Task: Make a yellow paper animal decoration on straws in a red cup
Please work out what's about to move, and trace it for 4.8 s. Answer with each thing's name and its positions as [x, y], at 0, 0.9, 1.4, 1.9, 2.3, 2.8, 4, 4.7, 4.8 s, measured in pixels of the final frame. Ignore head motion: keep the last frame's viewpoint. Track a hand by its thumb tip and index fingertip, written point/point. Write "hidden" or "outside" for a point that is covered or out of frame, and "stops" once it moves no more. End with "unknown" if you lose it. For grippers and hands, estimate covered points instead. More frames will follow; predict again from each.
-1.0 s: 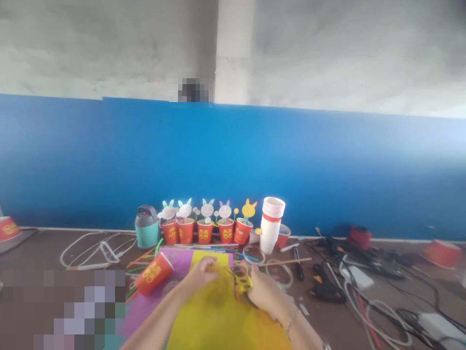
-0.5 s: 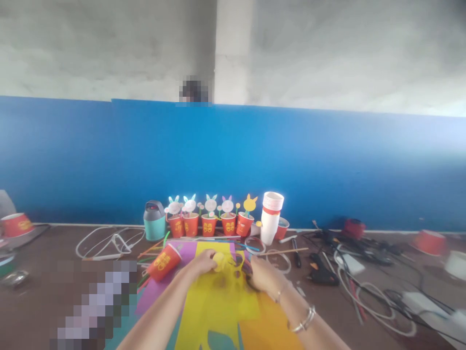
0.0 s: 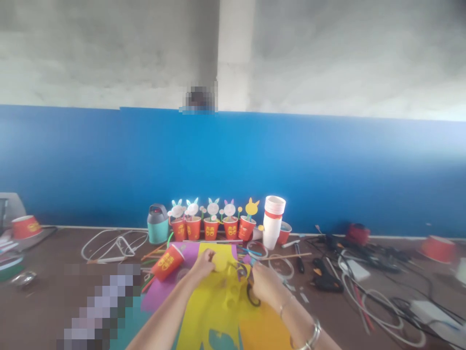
red paper cup with green straws: [168, 262] [168, 262] [168, 262] [172, 260] [215, 255] [240, 277] [238, 286] stops
yellow paper circle: [218, 261] [207, 235] [224, 266] [231, 259] [249, 235] [246, 241] [239, 250] stops
black-handled scissors: [250, 285] [260, 287] stops
left hand: [218, 262]/[218, 256] [205, 245]/[205, 238] [217, 270]/[222, 260] [176, 259]/[157, 237] [225, 257]/[215, 236] [245, 269]/[242, 252] [241, 261]/[239, 261] [238, 257]/[232, 263] [238, 257]/[232, 264]

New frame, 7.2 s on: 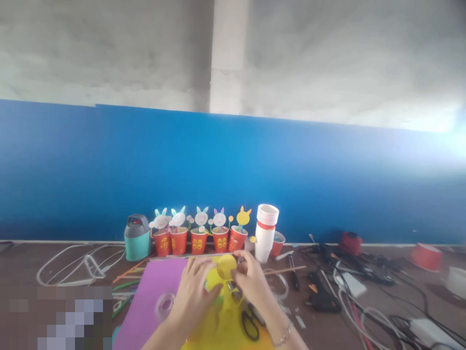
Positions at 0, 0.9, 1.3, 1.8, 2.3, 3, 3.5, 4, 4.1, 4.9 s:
yellow paper circle: [226, 265] [215, 262] [210, 258] [204, 253] [218, 258] [215, 262] [213, 261] [215, 258] [214, 257] [206, 246]
white tape roll: [277, 284] [271, 281] [269, 278] [236, 264] [227, 268] [220, 268] [220, 267] [223, 269] [224, 272] [254, 281]
left hand: [215, 283]/[215, 270] [212, 267]/[207, 276] [207, 264]/[202, 270] [202, 263]/[206, 261] [217, 278]/[224, 263] [213, 266]/[212, 275] [213, 266]/[211, 274] [214, 268]/[213, 277] [213, 268]/[213, 277] [203, 256]/[202, 263]
right hand: [234, 272]/[233, 256] [273, 281]/[267, 280] [269, 280]/[265, 280] [244, 264]/[241, 265] [221, 277]/[215, 272] [221, 279]/[219, 283] [223, 273]/[222, 286] [225, 275]/[223, 287] [226, 274]/[223, 287] [255, 273]/[250, 280]

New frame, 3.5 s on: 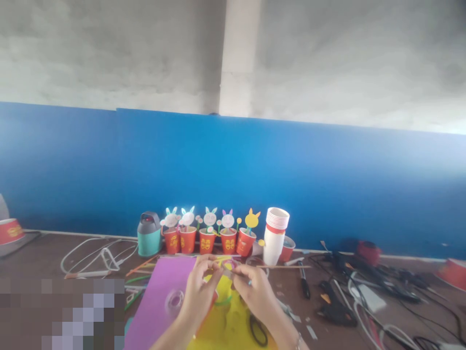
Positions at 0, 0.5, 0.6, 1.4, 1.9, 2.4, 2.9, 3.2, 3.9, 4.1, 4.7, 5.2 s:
red paper cup with green straws: [211, 304] [211, 304] [211, 304] [211, 304] [211, 304] [211, 304] [202, 312] [208, 316] [219, 313] [221, 312] [221, 309] [230, 319]
yellow paper circle: [222, 262] [224, 259] [223, 258] [216, 246] hidden hidden hidden hidden hidden hidden hidden hidden
white tape roll: [230, 268] [232, 271] [234, 273] [262, 285] [282, 292] stops
left hand: [222, 267]/[220, 275] [222, 268]/[222, 278] [222, 269]/[222, 277] [212, 256]/[211, 263] [230, 271]/[226, 275] [212, 267]/[213, 261] [206, 283]/[214, 289] [207, 282]/[217, 267] [211, 276]/[216, 263] [214, 276]/[218, 265] [226, 272]/[228, 274] [232, 277]/[226, 281]
right hand: [232, 275]/[231, 288] [233, 276]/[232, 289] [235, 276]/[232, 289] [264, 277]/[259, 284] [234, 271]/[237, 279] [237, 267]/[240, 276] [240, 284]/[240, 289] [226, 280]/[228, 290] [222, 272]/[228, 289] [224, 268]/[228, 287] [232, 274]/[233, 282] [228, 278]/[230, 281]

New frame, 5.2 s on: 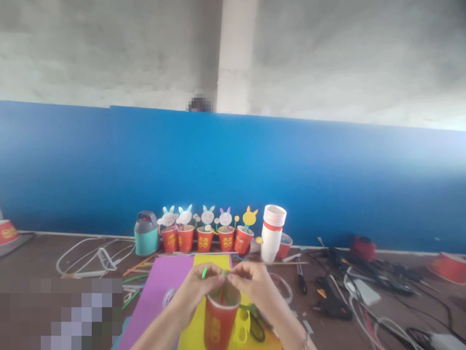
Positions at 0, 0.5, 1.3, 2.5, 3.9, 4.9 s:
red paper cup with green straws: [221, 318] [227, 331] [230, 319] [219, 297] [221, 293] [221, 293]
left hand: [228, 275]/[223, 279] [227, 290]/[225, 295] [232, 287]/[232, 291] [217, 272]/[221, 281] [217, 278]/[222, 278] [216, 277]/[221, 274]
right hand: [226, 276]/[227, 279] [229, 299]/[237, 292] [226, 280]/[232, 279] [232, 271]/[228, 265] [228, 277]/[223, 287] [227, 280]/[222, 289]

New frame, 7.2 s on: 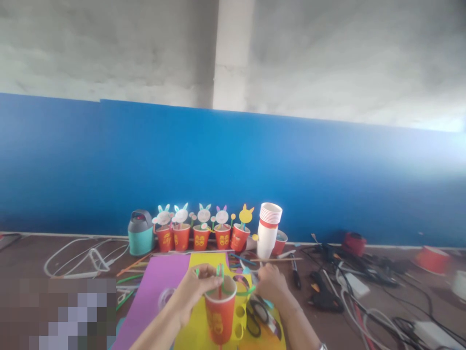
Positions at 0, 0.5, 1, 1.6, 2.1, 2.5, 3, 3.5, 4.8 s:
red paper cup with green straws: [221, 311] [221, 311] [222, 314] [220, 316] [220, 318] [218, 312] [216, 309] [216, 312] [222, 321]
blue and white glue bottle: [251, 277] [256, 256] [253, 252] [241, 260] [241, 262] [260, 260] [253, 272] hidden [247, 294]
left hand: [224, 278]/[216, 279] [224, 276]/[215, 279] [227, 279]/[217, 281] [227, 278]/[218, 284] [227, 281]/[218, 286] [221, 277]/[213, 281] [219, 274]/[211, 279] [221, 280]/[214, 282] [229, 288]/[220, 294]
right hand: [257, 285]/[257, 279] [254, 258]/[252, 266] [250, 258]/[250, 252] [229, 265]/[236, 261] [231, 264]/[236, 260] [254, 263]/[255, 259] [253, 278]/[253, 274] unknown

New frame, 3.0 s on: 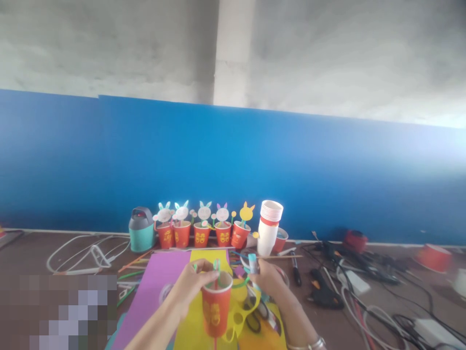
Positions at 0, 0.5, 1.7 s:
red paper cup with green straws: [216, 305] [217, 309] [222, 317]
blue and white glue bottle: [253, 268] hidden [247, 290]
left hand: [219, 271]/[211, 276] [221, 277]/[214, 279] [230, 285]/[220, 290]

